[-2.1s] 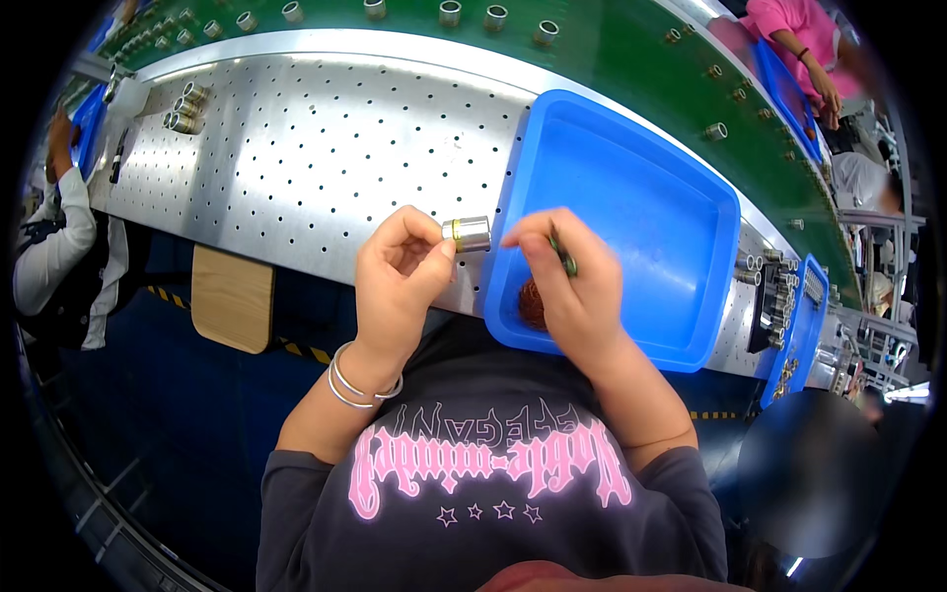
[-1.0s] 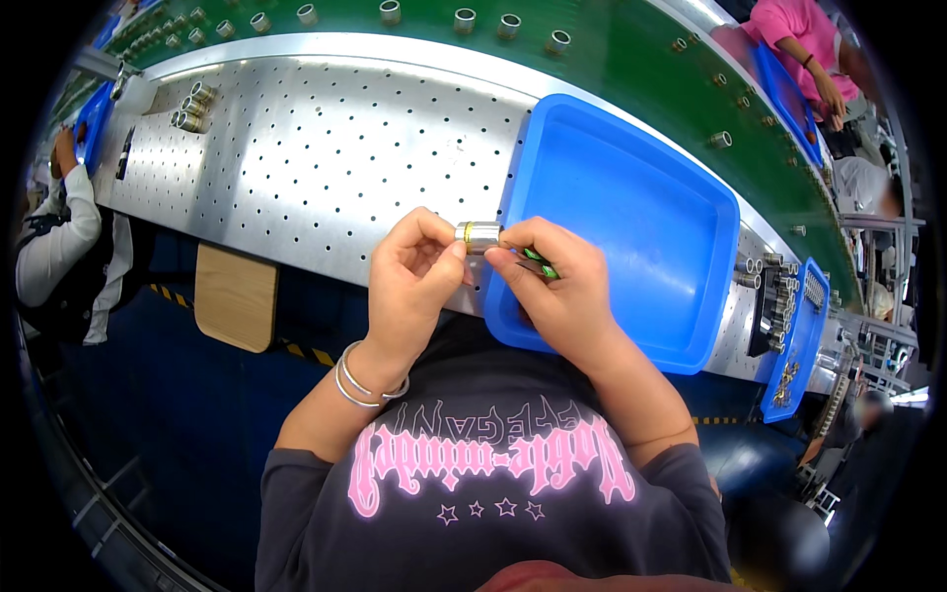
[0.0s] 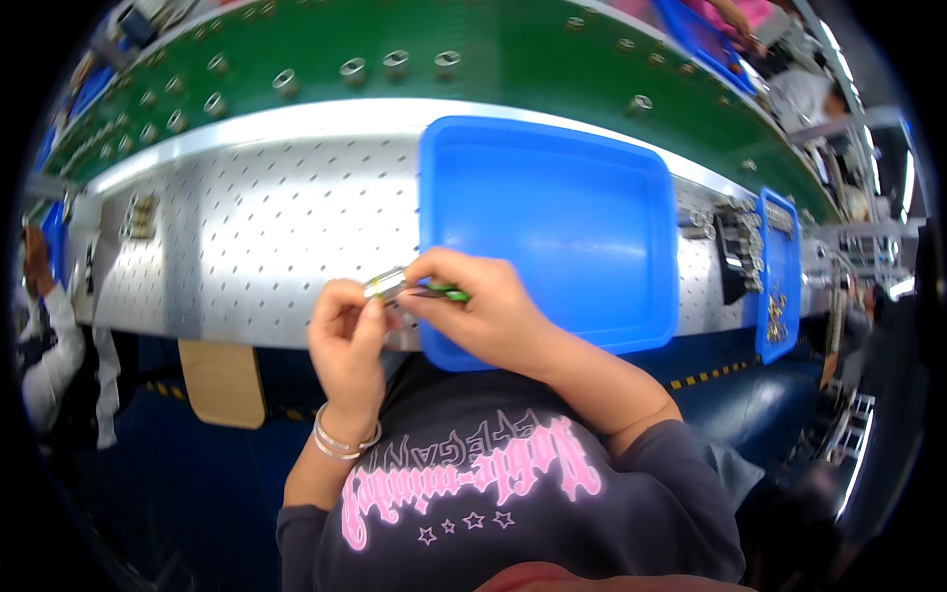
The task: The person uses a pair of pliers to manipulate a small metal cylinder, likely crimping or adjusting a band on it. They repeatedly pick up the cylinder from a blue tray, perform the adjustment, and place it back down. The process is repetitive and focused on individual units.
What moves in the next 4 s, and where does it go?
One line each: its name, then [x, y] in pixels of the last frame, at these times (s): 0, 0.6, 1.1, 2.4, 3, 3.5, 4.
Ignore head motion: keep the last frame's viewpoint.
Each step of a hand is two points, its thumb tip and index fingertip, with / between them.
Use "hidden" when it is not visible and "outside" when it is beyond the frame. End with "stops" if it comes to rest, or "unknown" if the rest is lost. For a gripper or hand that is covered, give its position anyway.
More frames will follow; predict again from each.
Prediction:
green-handled snips: [441, 292] [477, 256] [502, 260] [496, 249] [524, 143] [575, 85] [525, 112]
metal cylinder with yellow band: [386, 286] [439, 258] [452, 261] [429, 273] [464, 150] [544, 85] [570, 85]
left hand: [377, 300]/[372, 304] [396, 270]/[399, 270] [399, 258]/[425, 239] [443, 295]/[418, 244] [380, 268]/[346, 202] [256, 250]/[250, 232] [129, 223]/[117, 214]
right hand: [412, 301]/[412, 284] [463, 264]/[456, 266] [484, 264]/[475, 263] [454, 257]/[433, 256] [483, 147]/[477, 143] [555, 79]/[559, 77] [501, 111]/[503, 116]

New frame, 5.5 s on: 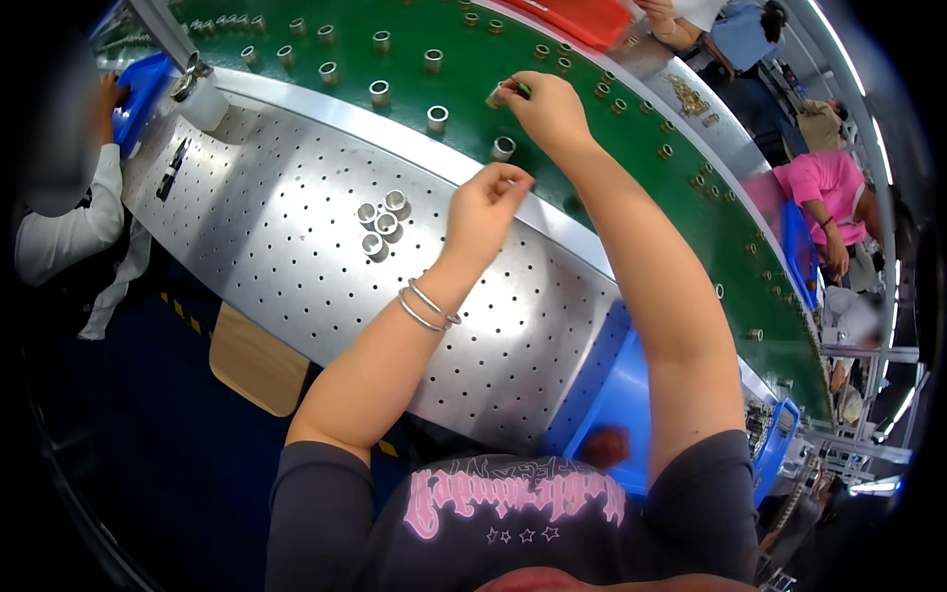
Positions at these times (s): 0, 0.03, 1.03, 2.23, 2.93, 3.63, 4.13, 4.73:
green-handled snips: [521, 90] [531, 91] [667, 424] [683, 421] [727, 427] [732, 443] [751, 411] [766, 471]
metal cylinder with yellow band: [497, 96] [502, 101] [675, 400] [675, 425] [670, 421] [686, 448] [669, 444] [663, 428]
left hand: [527, 185]/[529, 183] [523, 180]/[527, 179] [642, 404]/[664, 355] [640, 420]/[670, 374] [647, 422]/[651, 379] [645, 433]/[653, 391] [645, 447]/[657, 403] [641, 428]/[649, 388]
right hand: [508, 96]/[513, 96] [512, 100]/[517, 101] [656, 411]/[666, 399] [657, 425]/[669, 410] [702, 424]/[693, 424] [708, 442]/[695, 444] [743, 394]/[732, 399] [753, 468]/[738, 465]

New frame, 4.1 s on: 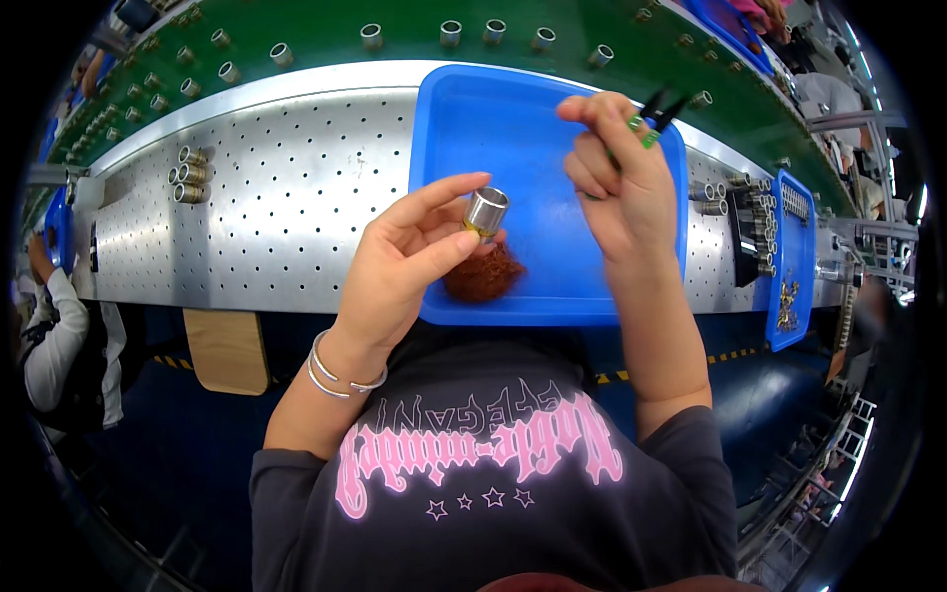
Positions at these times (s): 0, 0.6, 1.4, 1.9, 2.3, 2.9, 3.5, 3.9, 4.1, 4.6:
green-handled snips: [648, 123] [703, 181] [561, 154] [526, 211] [539, 214] [559, 204] [560, 211] [557, 226] [560, 233] [571, 211]
metal cylinder with yellow band: [485, 212] [458, 193] [454, 182] [478, 176] [492, 179] [500, 179] [512, 188] [504, 202] [508, 209] [494, 190]
left hand: [476, 238]/[479, 175] [453, 212]/[459, 162] [459, 205]/[458, 160] [472, 208]/[461, 160] [480, 212]/[471, 163] [485, 204]/[484, 162] [477, 211]/[485, 173] [485, 235]/[489, 181] [485, 239]/[495, 185] [481, 219]/[479, 170]
right hand: [611, 101]/[593, 116] [659, 180]/[626, 191] [561, 154]/[539, 137] [511, 216]/[514, 195] [519, 217]/[519, 199] [519, 215]/[529, 196] [525, 214]/[533, 194] [526, 232]/[530, 205] [529, 239]/[534, 213] [538, 222]/[549, 188]

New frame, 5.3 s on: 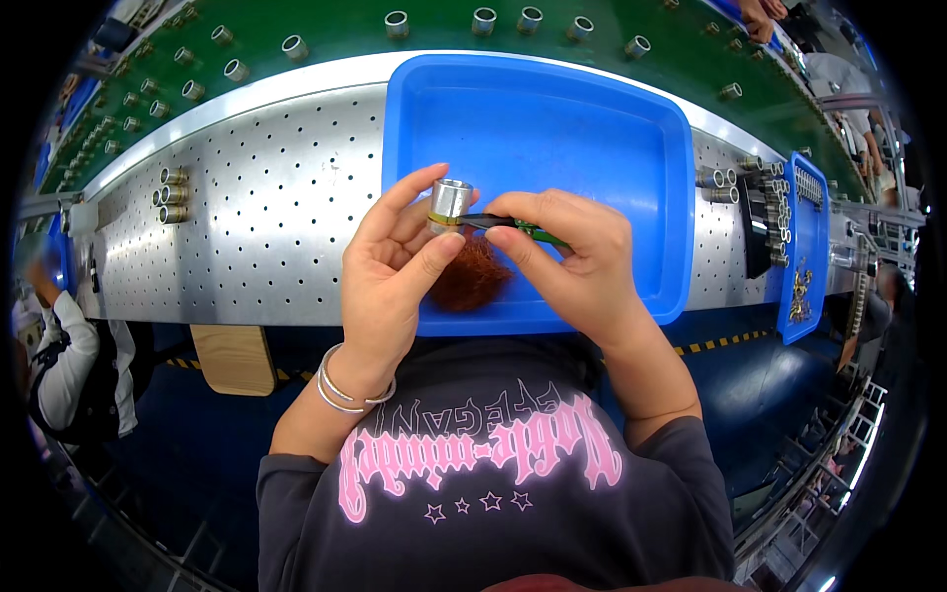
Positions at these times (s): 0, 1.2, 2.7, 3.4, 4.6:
green-handled snips: hidden [646, 57] [516, 262] [481, 253] [536, 281]
metal cylinder with yellow band: [448, 204] [641, 58] [687, 67] stops
metal cylinder with yellow band: [222, 34] [222, 34] [228, 26] [517, 190] [518, 262]
left hand: [461, 238]/[443, 168] [295, 201]/[301, 175] [247, 34]/[248, 10] [384, 181]/[406, 148] [501, 266]/[501, 204]

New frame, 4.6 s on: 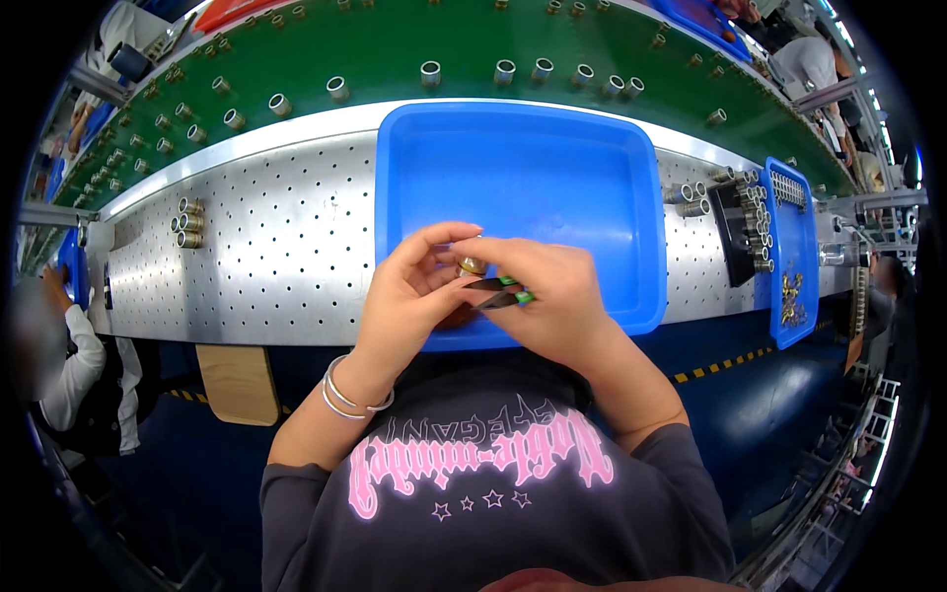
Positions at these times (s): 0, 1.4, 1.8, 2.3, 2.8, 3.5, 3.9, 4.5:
green-handled snips: [503, 292] [529, 275] [538, 239] [589, 211] [557, 162] [673, 199] [502, 231] [490, 245]
metal cylinder with yellow band: [472, 263] [456, 244] [468, 257] [451, 243] [468, 269] [452, 258] [415, 229] [427, 225]
left hand: [474, 281]/[472, 229] [461, 263]/[459, 211] [468, 277]/[467, 220] [444, 257]/[453, 214] [470, 287]/[467, 222] [460, 280]/[465, 228] [432, 246]/[431, 203] [441, 250]/[434, 203]
right hand: [479, 289]/[469, 258] [504, 260]/[496, 237] [512, 240]/[512, 222] [549, 220]/[549, 215] [523, 159]/[515, 170] [655, 185]/[626, 175] [480, 239]/[478, 209] [480, 250]/[479, 234]

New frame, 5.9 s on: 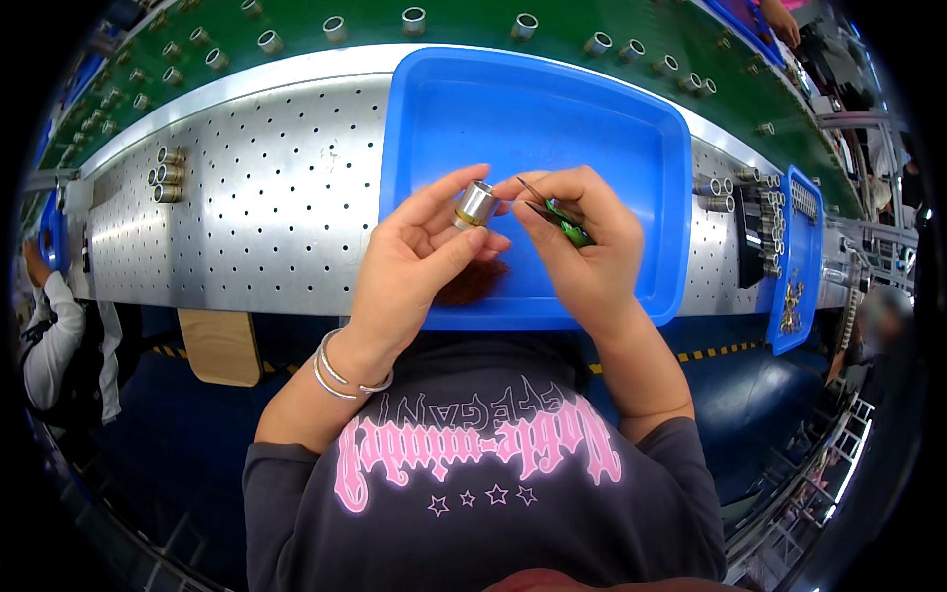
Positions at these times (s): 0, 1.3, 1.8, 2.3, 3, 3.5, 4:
green-handled snips: [556, 218] [527, 227] [543, 202] [530, 35] [673, 283] [553, 257] [601, 238]
metal cylinder with yellow band: [475, 206] [462, 198] [481, 199] [503, 33] [625, 54] stops
metal cylinder with yellow band: [252, 7] [252, 7] [252, 7] [252, 7] outside [577, 246] [601, 265]
left hand: [480, 233]/[482, 172] [475, 229]/[464, 160] [489, 237]/[483, 155] [296, 71]/[296, 43] outside [507, 242]/[533, 207] [545, 242]/[550, 228]
right hand: [520, 207]/[529, 200] [508, 233]/[509, 210] [507, 201]/[506, 186] [517, 39]/[513, 25] [674, 267]/[671, 260] [566, 267]/[560, 240] [598, 253]/[581, 237]

